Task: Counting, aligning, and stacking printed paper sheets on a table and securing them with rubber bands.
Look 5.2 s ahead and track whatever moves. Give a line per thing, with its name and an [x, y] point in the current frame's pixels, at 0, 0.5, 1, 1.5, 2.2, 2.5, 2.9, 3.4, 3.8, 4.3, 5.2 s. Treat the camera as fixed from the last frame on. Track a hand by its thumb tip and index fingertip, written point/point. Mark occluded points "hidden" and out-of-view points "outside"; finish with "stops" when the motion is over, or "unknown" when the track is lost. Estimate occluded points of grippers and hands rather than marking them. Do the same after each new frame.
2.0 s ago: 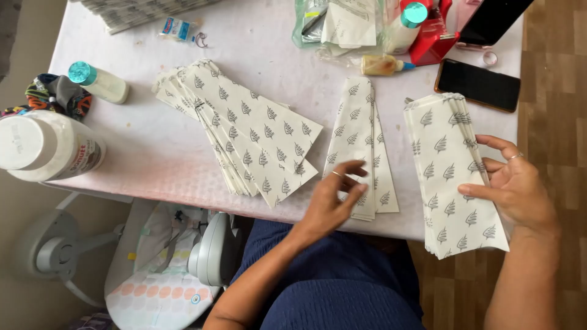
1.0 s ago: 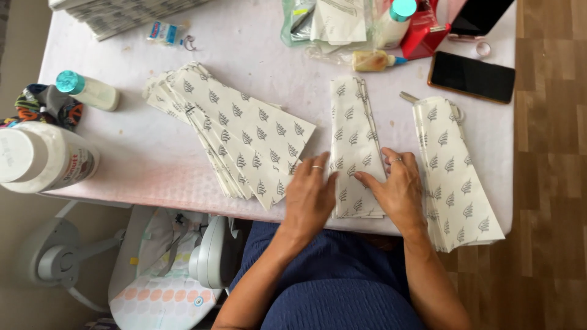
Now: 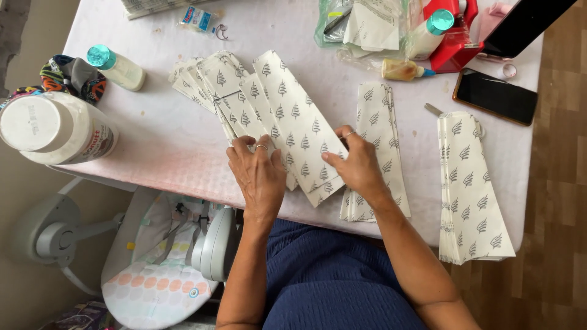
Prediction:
fanned bunch of leaf-printed paper sheets: [298, 128] [300, 127] [314, 125] [311, 131] [322, 140] [335, 150] [344, 160] [364, 152] [373, 154] [377, 160] [396, 173]
left hand: [276, 153]/[264, 139] [286, 160]/[256, 133] [280, 165]/[256, 144] [276, 173]/[255, 149] [283, 167]/[275, 176] [316, 182]/[321, 185] [340, 194]/[325, 179] [351, 195]/[337, 182] [363, 198]/[351, 185] [375, 199]/[359, 185] [393, 212]/[377, 194]
right hand: [323, 158]/[330, 140] [329, 153]/[332, 140] [335, 155]/[338, 146] [337, 158]/[342, 149] [352, 168]/[359, 155] [370, 179]/[378, 164] [387, 193]/[395, 181] [419, 189]/[428, 177] [428, 192]/[439, 181] [422, 198]/[435, 188] [422, 213]/[432, 197]

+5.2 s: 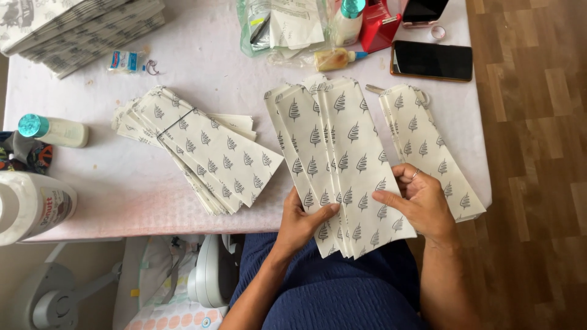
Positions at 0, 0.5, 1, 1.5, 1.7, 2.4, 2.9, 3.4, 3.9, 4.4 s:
fanned bunch of leaf-printed paper sheets: [338, 165] [347, 166] [350, 166] [350, 166] [351, 166] [352, 166] [361, 168] [367, 170] [370, 167] [370, 164]
left hand: [340, 204]/[322, 191] [350, 205]/[334, 193] [352, 206]/[336, 195] [350, 203]/[334, 192] [348, 201]/[334, 192] [351, 199]/[338, 192] [361, 196]/[353, 188] [385, 193]/[378, 188] [358, 183]/[370, 181] [355, 176]/[360, 184]
right hand: [371, 197]/[378, 179] [377, 195]/[385, 183] [379, 196]/[388, 183] [380, 195]/[390, 183] [380, 195]/[389, 182] [379, 194]/[389, 182] [381, 195]/[389, 181] [386, 198]/[395, 168] [387, 197]/[399, 178] [385, 194]/[399, 179]

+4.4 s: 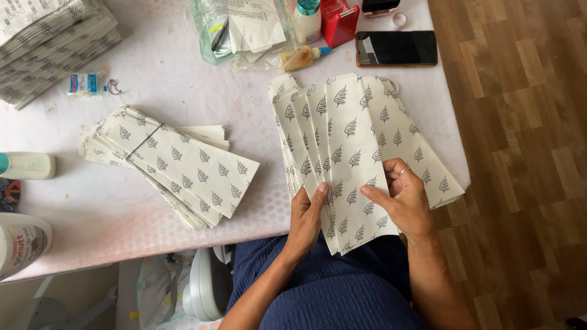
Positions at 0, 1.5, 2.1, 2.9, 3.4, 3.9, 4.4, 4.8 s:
fanned bunch of leaf-printed paper sheets: [341, 162] [343, 161] [312, 167] [301, 171] [306, 170] [360, 161] [433, 134] [422, 139]
left hand: [326, 177]/[333, 184] [328, 185]/[334, 173] [311, 194]/[302, 181] [299, 194]/[289, 184] [304, 194]/[295, 185] [356, 189]/[344, 167] [410, 178]/[397, 137] [396, 169]/[380, 129]
right hand: [361, 190]/[373, 173] [363, 191]/[374, 166] [338, 197]/[346, 171] [335, 195]/[340, 175] [340, 194]/[345, 174] [379, 189]/[390, 164] [453, 169]/[472, 141] [438, 165]/[450, 135]

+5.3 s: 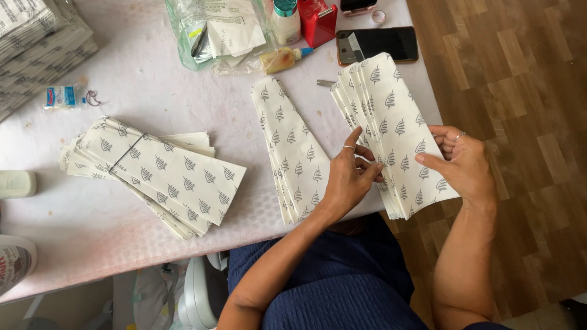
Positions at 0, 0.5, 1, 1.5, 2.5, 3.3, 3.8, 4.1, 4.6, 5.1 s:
thick stack of leaf-printed paper sheets: [358, 124] [358, 124] [358, 124] [358, 124] [385, 140] [270, 121] [271, 96] [273, 89] [166, 126] outside
small stack of leaf-printed paper sheets: [290, 150] [287, 147] [294, 155] [295, 146] [382, 128] hidden hidden hidden hidden hidden
fanned bunch of leaf-printed paper sheets: [398, 136] [381, 138] [381, 138] [381, 138] hidden hidden hidden hidden hidden hidden
left hand: [381, 163]/[364, 136] [315, 154]/[308, 132] [283, 162]/[268, 150] [293, 166]/[273, 155] [382, 158]/[350, 135] [304, 145]/[260, 88] [290, 138]/[263, 87] [288, 132]/[270, 107] [259, 171]/[245, 142] [38, 267]/[19, 270]
right hand: [416, 158]/[425, 129] [386, 155]/[385, 135] [316, 178]/[325, 162] [333, 173]/[335, 158] [385, 160]/[405, 144] [292, 163]/[325, 94] [292, 143]/[302, 101] [300, 132]/[305, 110] [275, 158]/[275, 126] [75, 105]/[70, 104]

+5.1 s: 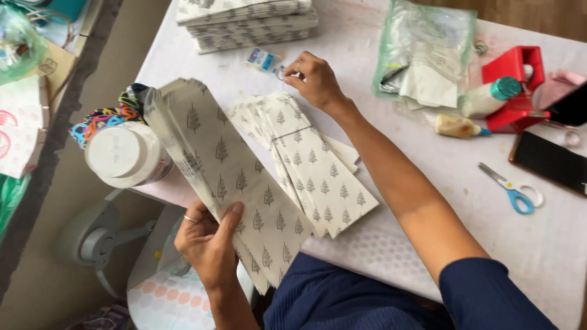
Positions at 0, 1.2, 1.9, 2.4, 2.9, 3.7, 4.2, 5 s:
thick stack of leaf-printed paper sheets: [225, 179] [382, 201] [408, 235] [419, 226] [420, 247] [390, 224] [226, 190] [223, 182]
thin rubber band: [281, 72] [493, 182] [462, 205] [426, 203] [427, 219] [388, 226] [223, 191] [223, 178]
left hand: [239, 203]/[223, 196] [384, 223]/[381, 202] [410, 252]/[429, 202] [401, 251]/[428, 241] [404, 265]/[419, 283] [387, 251]/[357, 213] [227, 224]/[213, 194] [312, 194]/[301, 178]
right hand: [287, 79]/[284, 76] [578, 181]/[568, 171] [474, 238]/[503, 253] [442, 246]/[462, 208] [491, 257]/[495, 221] [393, 255]/[401, 217] [323, 194]/[324, 169] [363, 194]/[365, 184]

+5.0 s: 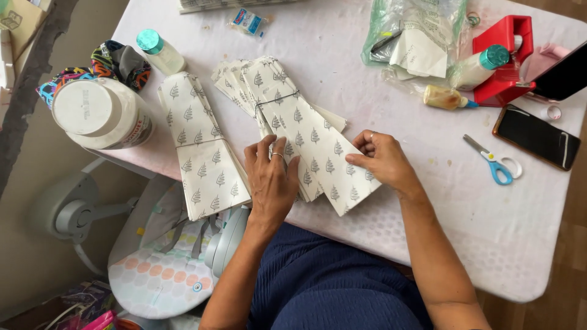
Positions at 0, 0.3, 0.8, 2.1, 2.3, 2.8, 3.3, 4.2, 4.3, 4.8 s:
few leaf-printed paper sheets: [332, 160] [380, 157] [404, 155] [392, 167] [401, 162] [384, 141] [364, 148] [366, 157] [362, 160] [419, 132]
left hand: [294, 157]/[283, 140] [311, 171]/[299, 146] [332, 187]/[323, 158] [342, 205]/[328, 168] [340, 196]/[335, 179] [336, 184]/[338, 180] [370, 206]/[360, 190] [366, 221]/[371, 212] [379, 233]/[372, 214] [328, 184]/[328, 178]
right hand: [346, 160]/[349, 151] [400, 175]/[406, 161] [363, 168]/[372, 159] [396, 176]/[421, 151] [401, 172]/[415, 159] [376, 145]/[384, 119] [351, 159]/[356, 147] [358, 164]/[360, 164] [361, 170]/[364, 164] [428, 158]/[414, 149]

